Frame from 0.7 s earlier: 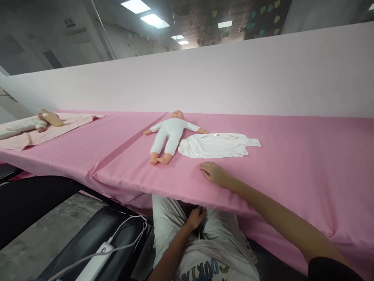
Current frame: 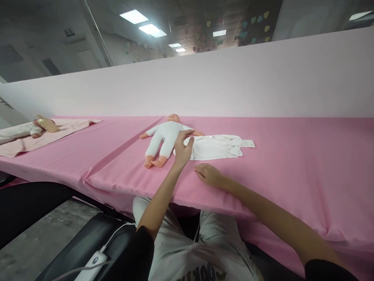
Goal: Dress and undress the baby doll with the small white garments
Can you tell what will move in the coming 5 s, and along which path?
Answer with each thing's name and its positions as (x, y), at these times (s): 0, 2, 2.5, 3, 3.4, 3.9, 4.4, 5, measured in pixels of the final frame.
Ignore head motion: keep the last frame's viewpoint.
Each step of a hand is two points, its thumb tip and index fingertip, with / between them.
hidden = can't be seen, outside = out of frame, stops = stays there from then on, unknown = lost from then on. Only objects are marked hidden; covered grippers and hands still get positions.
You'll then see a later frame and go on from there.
white baby shirt: (216, 147) outside (236, 255) (228, 246) (227, 248) (239, 244) (237, 239) (233, 247)
left hand: (191, 140)/(193, 134) (207, 277)/outside (198, 235)/(203, 223) (195, 235)/(209, 226) (196, 219)/(196, 228) (201, 218)/(204, 218) (194, 216)/(200, 219) (220, 227)/(217, 203)

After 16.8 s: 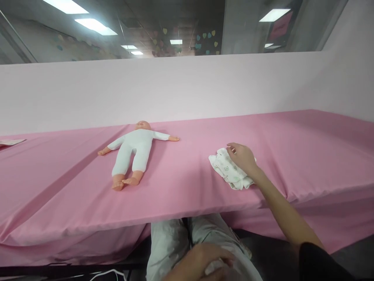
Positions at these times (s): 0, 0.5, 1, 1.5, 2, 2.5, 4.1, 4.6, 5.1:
white baby shirt: (228, 162) (199, 126) (154, 117) (157, 117) (155, 117) (174, 120) (170, 126) (181, 117) (192, 133)
white baby pants with green print: (238, 180) (234, 167) (231, 154) stops
left hand: (228, 275)/(240, 265) (187, 122)/(186, 111) (165, 97)/(168, 102) (146, 97)/(148, 101) (129, 96)/(133, 99) (175, 114)/(177, 109) (161, 110)/(163, 114) (146, 123)/(153, 125) (172, 129)/(173, 131)
right hand: (229, 149)/(227, 148) (196, 102)/(190, 103) (170, 99)/(167, 91) (185, 119)/(179, 113) (185, 122)/(183, 119) (180, 106)/(177, 106) (186, 115)/(178, 116) (207, 103)/(199, 99) (217, 108)/(212, 105)

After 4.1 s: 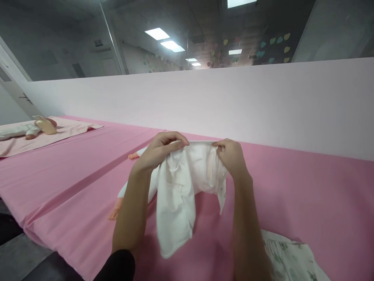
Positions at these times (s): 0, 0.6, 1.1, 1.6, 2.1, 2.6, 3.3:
white baby shirt: (188, 180) (210, 170) (222, 203) (211, 192) (211, 185) (213, 186) (214, 184)
left hand: (185, 144)/(188, 147) (167, 148)/(175, 151) (195, 168)/(198, 169) (183, 162)/(187, 164) (184, 159)/(187, 159) (187, 157)/(189, 158) (194, 164)/(191, 164)
right hand: (223, 148)/(212, 145) (267, 145)/(252, 134) (285, 155)/(276, 148) unknown

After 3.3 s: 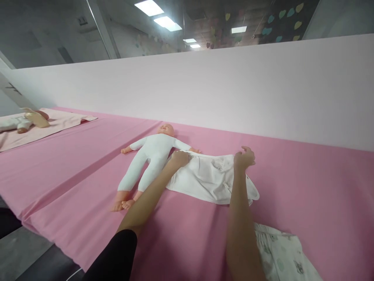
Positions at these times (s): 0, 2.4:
left hand: (189, 158)/(186, 158) (196, 182)/(201, 164)
right hand: (242, 155)/(242, 148) (214, 162)/(214, 157)

